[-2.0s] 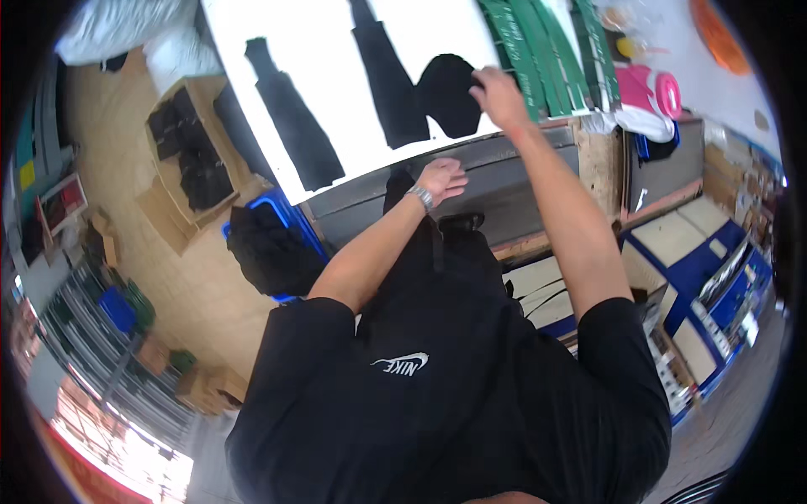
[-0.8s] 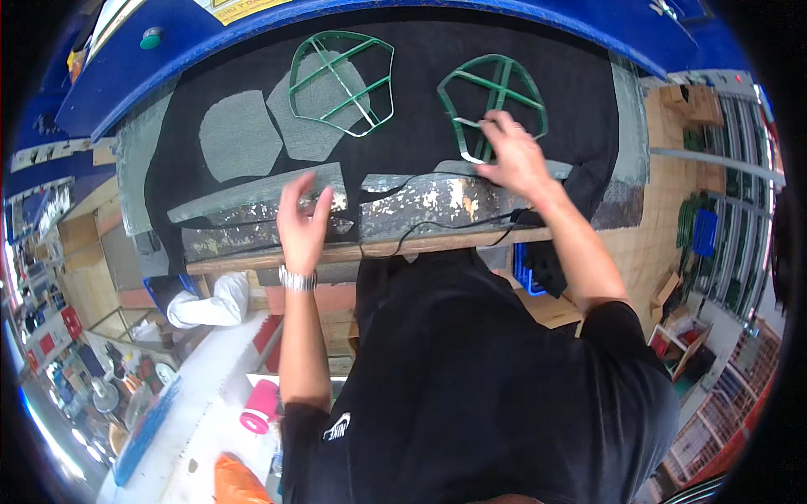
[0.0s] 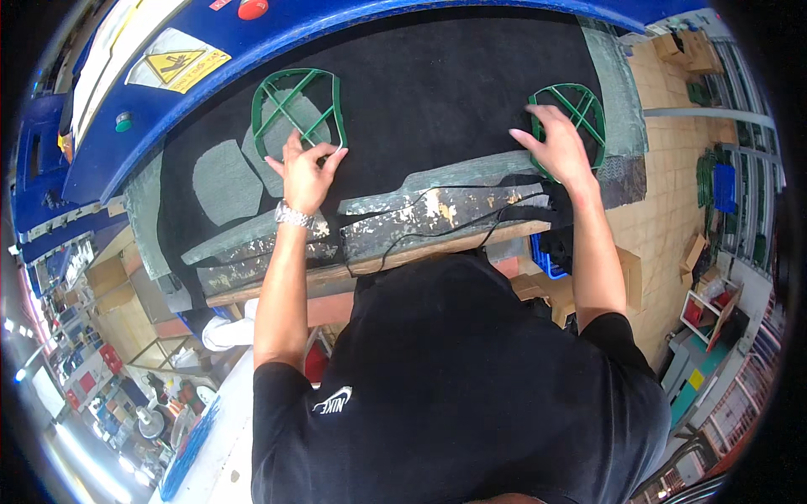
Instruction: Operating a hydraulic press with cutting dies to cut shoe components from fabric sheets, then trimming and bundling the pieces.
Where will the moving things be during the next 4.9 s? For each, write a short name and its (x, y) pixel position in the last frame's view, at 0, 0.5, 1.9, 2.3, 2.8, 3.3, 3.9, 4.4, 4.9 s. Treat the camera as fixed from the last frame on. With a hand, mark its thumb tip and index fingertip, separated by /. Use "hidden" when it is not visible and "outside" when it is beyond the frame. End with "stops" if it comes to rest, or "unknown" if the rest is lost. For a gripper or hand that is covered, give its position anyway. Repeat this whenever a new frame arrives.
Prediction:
large green cutting die frame: (299, 116) (297, 119) (383, 129) (383, 131) (383, 130) (381, 132) stops
small green cutting die frame: (567, 129) (572, 128) (572, 128) (572, 128) (572, 128) (568, 131) (563, 129) (485, 96) (485, 99)
left hand: (343, 156)/(333, 150) (336, 171)/(328, 163) (375, 191)/(335, 163) (374, 191)/(333, 165) (376, 191)/(336, 165) (367, 194)/(327, 168) stops
right hand: (515, 132)/(527, 107) (328, 87)/(336, 79) (441, 163)/(437, 122) (445, 161)/(436, 124) (442, 162)/(438, 125) (545, 149)/(567, 110) (546, 178)/(556, 135) (459, 149)/(470, 104) (470, 158)/(473, 108)

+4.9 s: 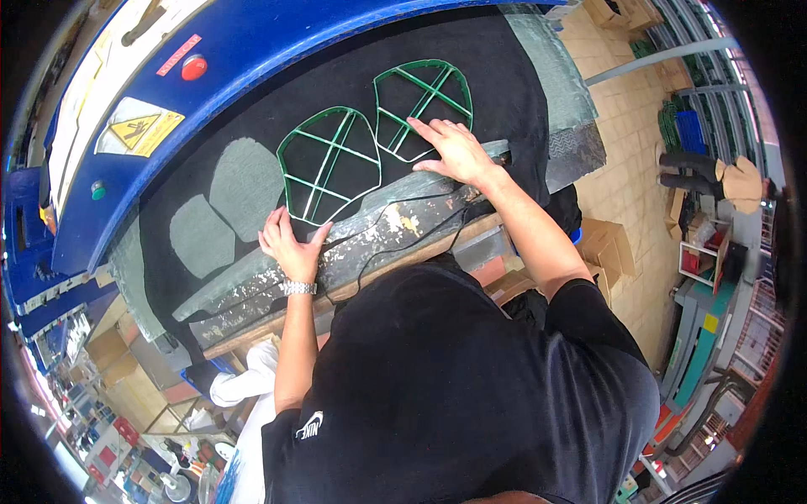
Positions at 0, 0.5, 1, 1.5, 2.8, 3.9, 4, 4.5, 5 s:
large green cutting die frame: (328, 164) (329, 163) (329, 163) (329, 164) (292, 90) stops
small green cutting die frame: (422, 108) (424, 113) (421, 116) (421, 117) (388, 44) stops
black fabric sheet: (347, 139) (347, 139) (347, 139) (347, 139) (347, 139) (347, 139) (347, 139) (331, 43) (336, 67)
worn sliding press cutting board: (359, 176) (359, 176) (359, 176) (359, 176) (359, 176) (356, 84) (353, 84) (358, 88) (355, 97)
right hand: (421, 168)/(413, 119) (440, 157)/(425, 135) (447, 154)/(434, 125) (462, 153)/(462, 110) (433, 107)/(445, 73) (441, 143)/(449, 124) (439, 142)/(446, 125) (434, 136)/(441, 119) (415, 134)/(425, 98)

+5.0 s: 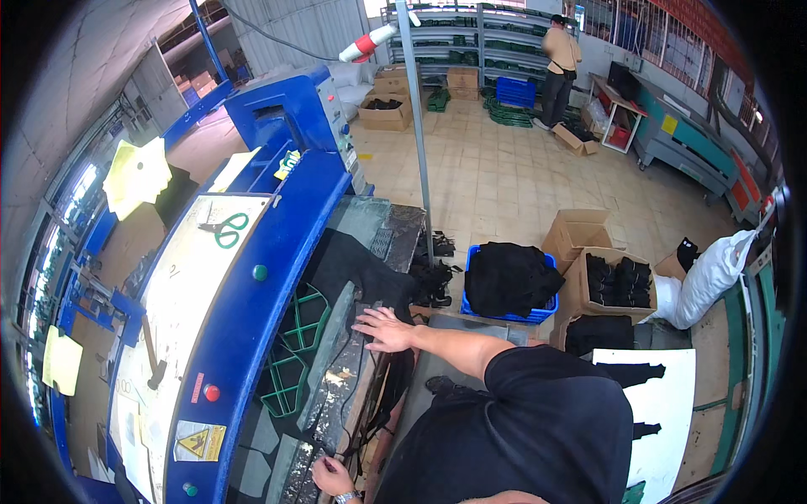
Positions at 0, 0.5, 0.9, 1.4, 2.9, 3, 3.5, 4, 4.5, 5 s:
large green cutting die frame: (284, 382) (284, 382) (284, 382) (284, 382) (284, 382) (284, 382) (284, 382) (284, 382) (284, 382) (333, 402)
black fabric sheet: (293, 353) (294, 352) (292, 354) (293, 353) (281, 413) (281, 413) (281, 413) (283, 417) (301, 417) (316, 413)
worn sliding press cutting board: (318, 359) (313, 360) (311, 362) (312, 363) (318, 381) (314, 379) (313, 384) (308, 368) (343, 394) (378, 408)
left hand: (328, 458)/(324, 459) (332, 451)/(328, 460) (329, 450)/(326, 461) (324, 449)/(325, 460) (336, 438)/(323, 437) (333, 435)/(320, 434) (333, 435)/(319, 435) (332, 429)/(316, 435) (347, 438)/(344, 440) (352, 432)/(358, 429)
right hand: (368, 348)/(352, 326) (366, 351)/(347, 324) (367, 357)/(346, 325) (370, 359)/(351, 330) (295, 290)/(302, 288) (276, 274)/(288, 281) (367, 343)/(356, 332) (358, 340)/(354, 332) (359, 378)/(345, 357) (361, 432)/(334, 406)

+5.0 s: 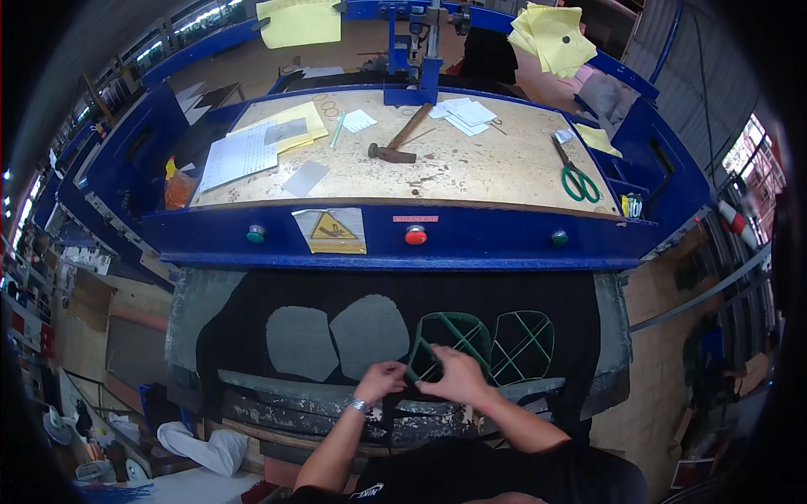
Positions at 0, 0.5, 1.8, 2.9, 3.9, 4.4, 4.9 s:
small green cutting die frame: (522, 346) (522, 346) (592, 336) (584, 334) (584, 334) hidden hidden
large black cut fabric piece: (444, 350) (336, 386) (395, 364) (404, 361) (418, 359) (396, 384) (322, 481)
small black cut fabric piece: (522, 348) (522, 348) (522, 348) (469, 387) (420, 362) (393, 388) (322, 492)
left hand: (402, 365)/(405, 367) (316, 389)/(316, 377) (379, 396)/(369, 388) (442, 418)/(447, 407) (392, 395)/(392, 392) (401, 403)/(364, 366) outside/(342, 498)
right hand: (421, 385)/(435, 344) (412, 395)/(426, 361) (553, 335)/(567, 317) (490, 361)/(495, 351) (427, 323)/(431, 315) (414, 399)/(401, 401) (279, 475)/(277, 473)

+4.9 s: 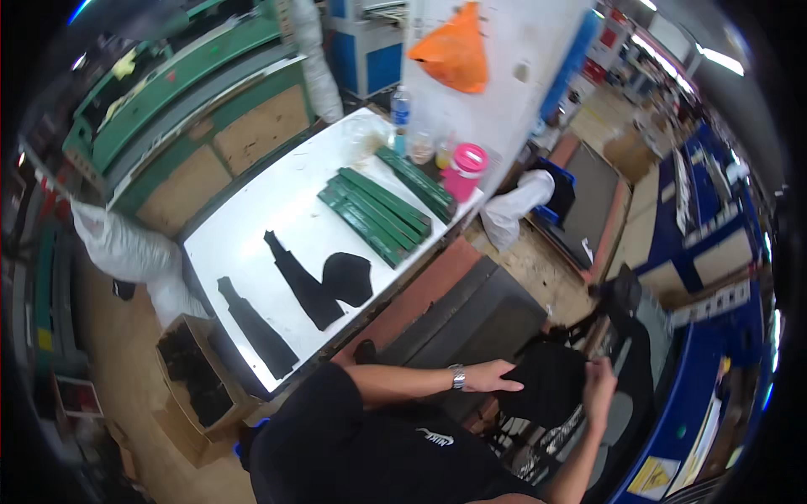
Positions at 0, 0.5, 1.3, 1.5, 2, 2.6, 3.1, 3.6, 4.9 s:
large black cut fabric piece: (545, 383) (425, 335) (381, 312) (375, 311) (323, 340) (346, 268) (337, 262) stops
small black cut fabric piece: (547, 383) (421, 333) (379, 311) (372, 311) (322, 338) (345, 268) (337, 262) stops
left hand: (521, 392)/(522, 388) (394, 343)/(397, 343) (372, 335)/(374, 331) (363, 334)/(365, 332) (318, 365)/(320, 367) (348, 302)/(353, 304) (359, 355)/(364, 354) (534, 418)/(537, 415) (560, 401)/(558, 403)
right hand: (589, 368)/(590, 367) (434, 302)/(437, 299) (363, 272)/(362, 269) (352, 272)/(352, 269) (290, 307)/(294, 305) (328, 235)/(326, 229) (447, 391)/(455, 384) outside (559, 484)/outside

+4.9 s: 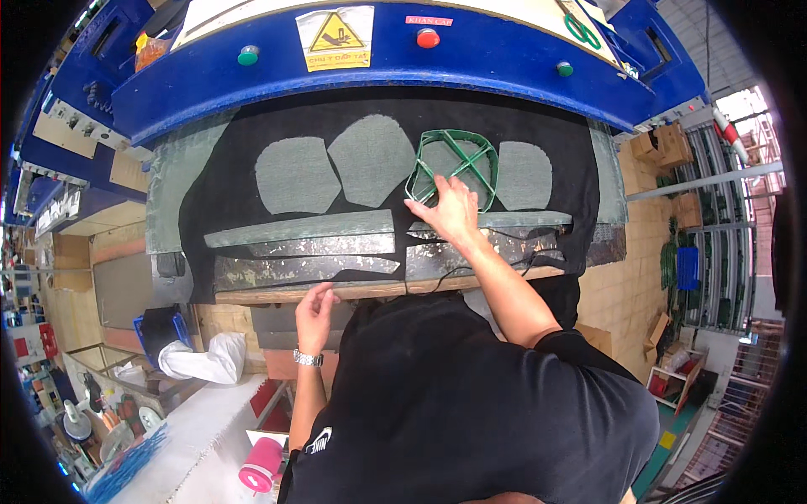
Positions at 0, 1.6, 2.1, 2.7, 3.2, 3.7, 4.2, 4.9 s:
large green cutting die frame: (451, 174) outside hidden hidden hidden hidden (460, 5) hidden
small green cutting die frame: (456, 164) outside hidden hidden hidden hidden (460, 5) hidden
bunch of long green cutting dies: (300, 475) (300, 475) (300, 475) (300, 475) (309, 459) (314, 464) (321, 420) (365, 257)
left hand: (331, 293)/(332, 285) (404, 386)/(403, 387) (422, 388)/(420, 385) (323, 479)/(323, 479) (307, 468)/(311, 464) (314, 471)/(317, 471) (312, 437)/(307, 428) (334, 258)/(328, 250)
right hand: (412, 206)/(438, 178) outside outside (366, 265)/(336, 254) (375, 258)/(342, 217) (377, 258)/(352, 210) (341, 321)/(326, 278) (416, 255)/(410, 241)

